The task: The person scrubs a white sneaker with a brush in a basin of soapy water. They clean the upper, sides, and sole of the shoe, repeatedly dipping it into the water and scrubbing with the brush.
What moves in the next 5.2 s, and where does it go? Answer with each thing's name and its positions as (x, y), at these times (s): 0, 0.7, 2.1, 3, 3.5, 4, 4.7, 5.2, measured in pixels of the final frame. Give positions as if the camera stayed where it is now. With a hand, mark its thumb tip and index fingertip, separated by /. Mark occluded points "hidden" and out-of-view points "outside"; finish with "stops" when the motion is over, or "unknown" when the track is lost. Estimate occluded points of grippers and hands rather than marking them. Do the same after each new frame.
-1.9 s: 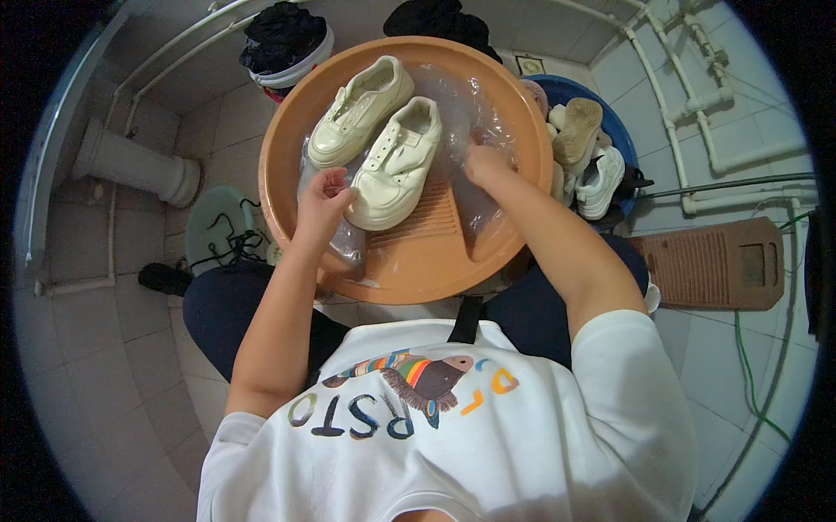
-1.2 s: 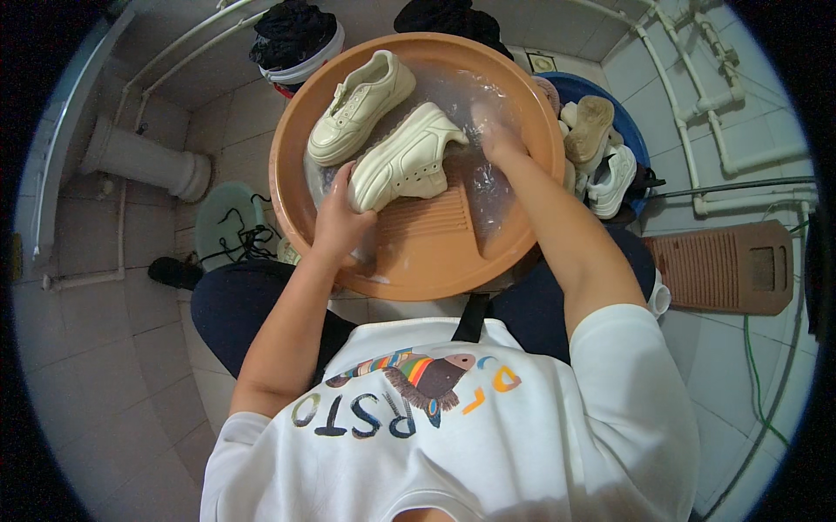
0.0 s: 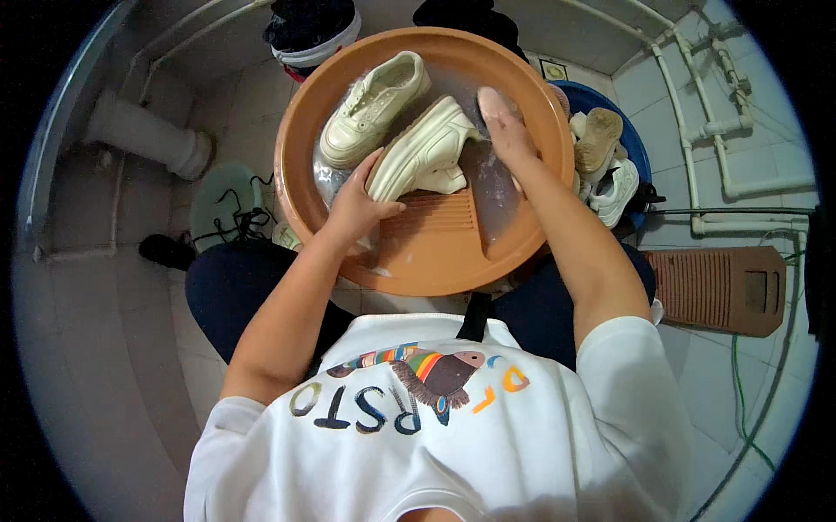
cream white sneaker: (422, 151) (436, 122) (689, 134) (650, 147) stops
cream white sneaker: (372, 108) (372, 108) (372, 108) (368, 115) (371, 113) (365, 95) (401, 101) (391, 105)
pink scrub brush: (499, 128) (421, 144) (676, 140) (633, 115) (546, 108) (543, 117) (544, 117) (520, 154)
left hand: (403, 207)/(381, 151) (406, 176)/(384, 143) (405, 184)/(406, 151) (375, 146)/(346, 117) (366, 134)/(361, 145) (369, 142)/(343, 117) (393, 141)/(368, 106) (378, 146)/(371, 147)
right hand: (480, 120)/(485, 115) (423, 152)/(433, 133) (653, 119)/(648, 129) (620, 125)/(629, 102) (541, 130)/(543, 103) (536, 130)/(534, 107) (534, 128)/(533, 108) (514, 167)/(513, 142)

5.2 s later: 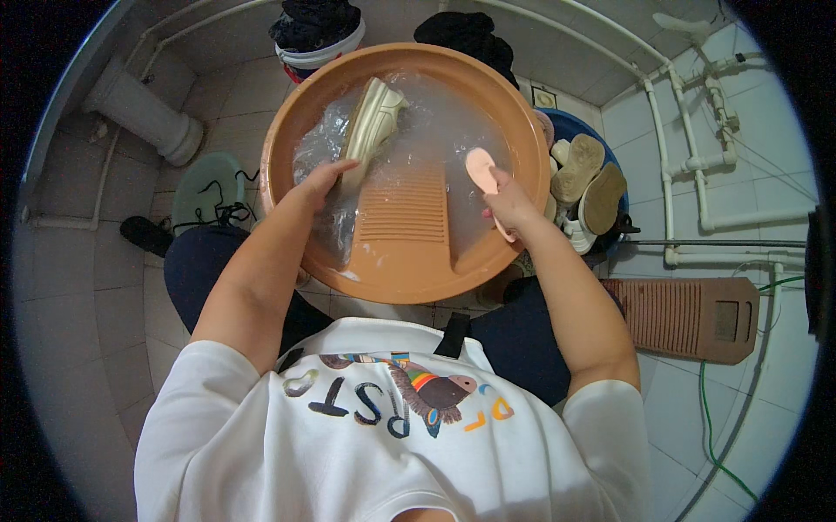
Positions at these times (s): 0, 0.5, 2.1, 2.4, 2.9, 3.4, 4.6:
cream white sneaker: (371, 128) (367, 115) (412, 208) (411, 208) (411, 208) (409, 209) (418, 193)
pink scrub brush: (489, 187) (468, 210) (515, 206) stops
small white soapy cloth: hidden hidden hidden hidden hidden (554, 215) (363, 216)
left hand: (356, 167)/(350, 166) (349, 144)/(330, 119) (342, 217)/(352, 221) (341, 219)/(347, 220) (352, 226)/(344, 221) (357, 241)/(341, 230) (381, 258)/(372, 207)
right hand: (485, 195)/(487, 170) (465, 182)/(473, 167) (554, 226)/(562, 207) (563, 220)/(564, 216) (557, 220)/(563, 215) (550, 217)/(556, 210) (367, 205)/(364, 190)

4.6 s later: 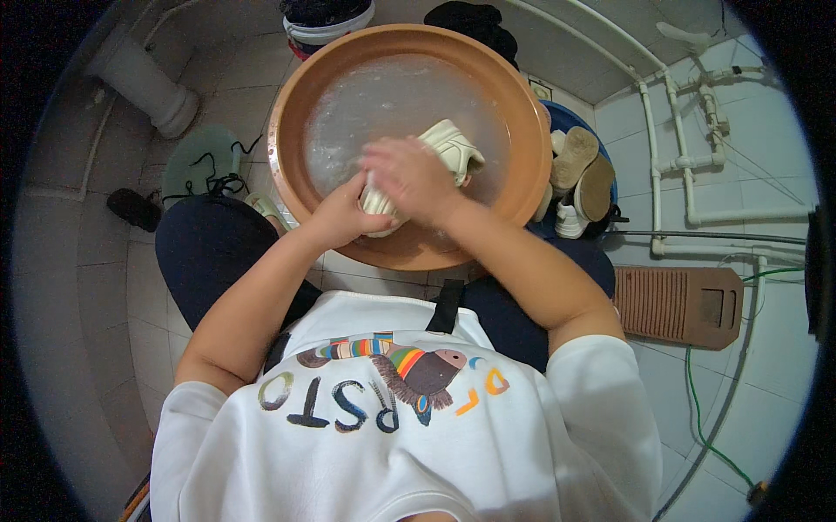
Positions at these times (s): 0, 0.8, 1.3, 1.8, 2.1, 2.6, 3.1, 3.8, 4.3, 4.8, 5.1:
cream white sneaker: (438, 157) (415, 177) (387, 178) (390, 139) (406, 125) (410, 162) (420, 163) (404, 163) (415, 167) (418, 191) (443, 190)
small white soapy cloth: (375, 179) (446, 124) (414, 140) (463, 94) (369, 159) (357, 194) (366, 180) (356, 219) (477, 118) (452, 129) (364, 189)
left hand: (392, 222)/(383, 172) (388, 217)/(381, 168) (360, 195)/(360, 167) (331, 170)/(357, 166) (343, 173)/(370, 171) (372, 197)/(372, 174) (389, 224)/(383, 171) (369, 174)/(387, 190) (362, 193)/(389, 187) (368, 199)/(370, 159) (379, 212)/(361, 148)
right hand: (382, 167)/(378, 153) (439, 119)/(435, 126) (413, 139)/(410, 139) (456, 101)/(456, 86) (378, 189)/(358, 160) (366, 198)/(351, 179) (384, 172)/(372, 158) (373, 247)/(355, 239) (469, 106)/(459, 106) (455, 127)/(445, 131) (373, 176)/(371, 173)

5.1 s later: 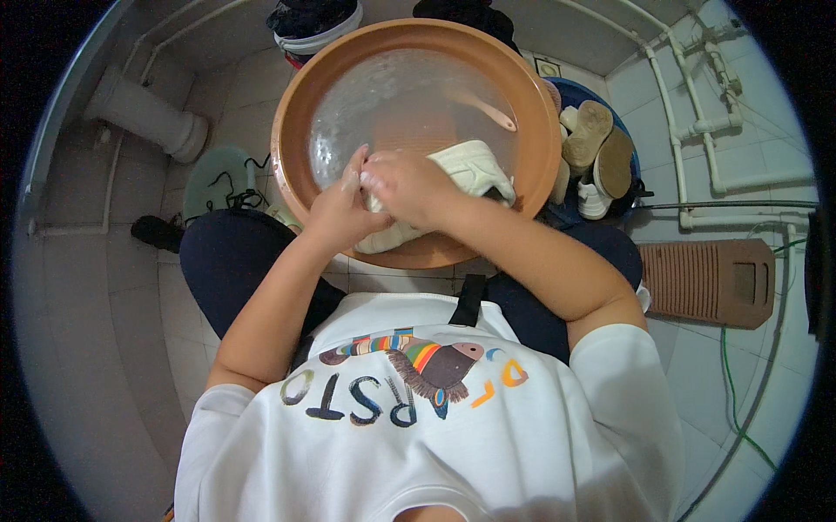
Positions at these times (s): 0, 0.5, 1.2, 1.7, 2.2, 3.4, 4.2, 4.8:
cream white sneaker: (451, 183) (420, 186) (389, 119) (386, 97) (432, 166) (425, 138) (404, 174) (398, 129)
small white soapy cloth: (370, 191) (473, 129) (400, 140) (404, 131) (427, 86) (505, 68) (438, 83) (372, 183)
left hand: (388, 212)/(363, 151) (380, 195)/(367, 169) (378, 147)/(390, 142) (387, 128)/(397, 119) (408, 189)/(392, 143) (387, 171)/(391, 145) (367, 187)/(392, 183) (369, 162)/(382, 157)
right hand: (376, 177)/(376, 173) (474, 128)/(465, 131) (419, 161)/(402, 134) (411, 174)/(392, 152) (438, 121)/(418, 92) (504, 69)/(496, 54) (450, 87)/(437, 70) (386, 205)/(368, 191)

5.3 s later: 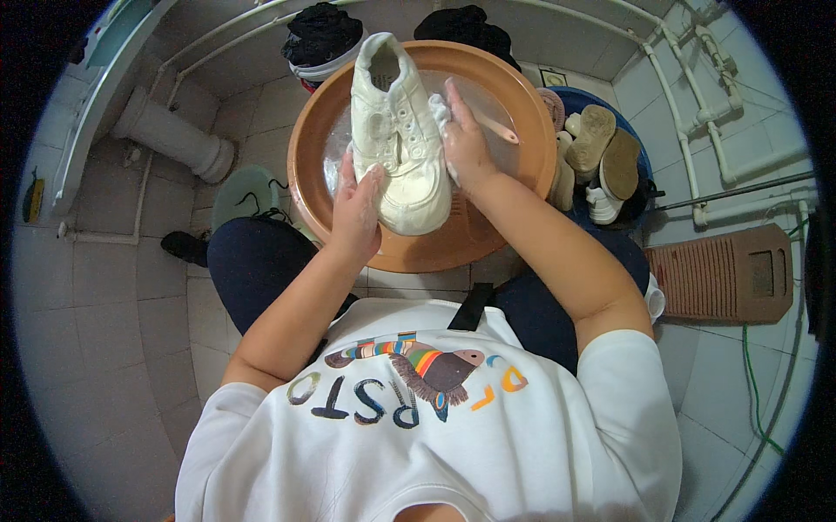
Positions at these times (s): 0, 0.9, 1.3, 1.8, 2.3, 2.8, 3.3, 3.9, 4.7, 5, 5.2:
cream white sneaker: (400, 137) (381, 147) (381, 155) (382, 156) (384, 159) (385, 159) (386, 163) (388, 163) (388, 159) (392, 163) (399, 165)
pink scrub brush: (494, 127) (494, 127) (494, 127) (494, 127) (494, 127) (480, 114) (481, 121) (488, 132) (483, 61) (487, 96) (514, 34)
small white soapy cloth: (443, 124) (594, 174) hidden hidden hidden hidden hidden hidden hidden hidden hidden
left hand: (379, 167)/(366, 140) (361, 170)/(354, 151) (361, 172)/(355, 160) (366, 172)/(360, 160) (367, 172)/(365, 159) (368, 171)/(364, 160) (370, 171)/(369, 159) (371, 172)/(370, 158) (368, 180)/(348, 147) (368, 190)/(351, 156) (375, 193)/(355, 156)
right hand: (436, 119)/(436, 89) (597, 178)/(601, 180) (545, 112)/(539, 120) (493, 170)/(493, 163) (492, 163)/(499, 162) (489, 129)/(490, 106) (481, 132)/(486, 138) (488, 151)/(493, 144) (485, 71)/(491, 67) (489, 106)/(502, 91) (497, 60)/(512, 42)

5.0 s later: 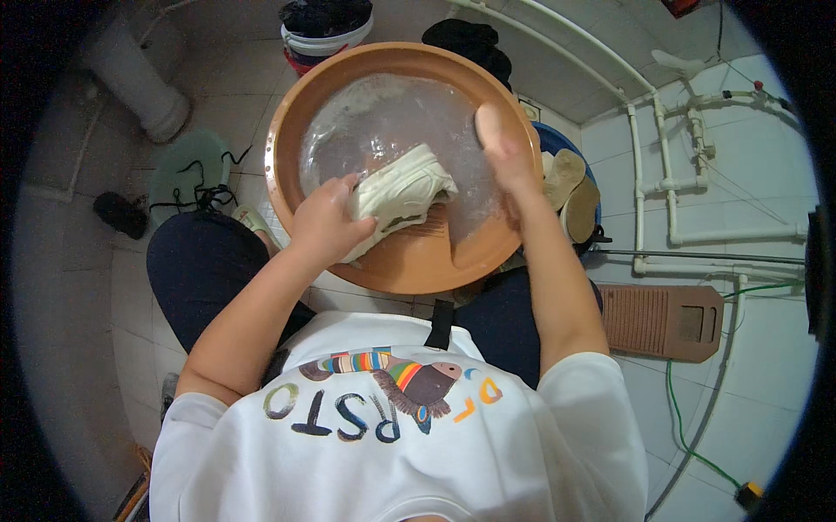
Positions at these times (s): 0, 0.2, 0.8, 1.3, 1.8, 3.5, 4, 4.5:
pink scrub brush: (494, 144) (548, 106) (451, 157) (388, 175) (447, 153) (377, 184) (368, 185) (449, 149)
left hand: (370, 219)/(356, 177) (375, 222)/(359, 177) (375, 229)/(363, 181) (370, 230)/(361, 182) (375, 232)/(365, 189) (370, 225)/(349, 182) (379, 234)/(362, 186) (375, 232)/(362, 181)
right hand: (488, 149)/(501, 134) (520, 118)/(535, 101) (441, 168)/(438, 151) (417, 185)/(414, 169) (443, 167)/(443, 156) (406, 198)/(403, 180) (392, 210)/(385, 185) (452, 163)/(451, 149)

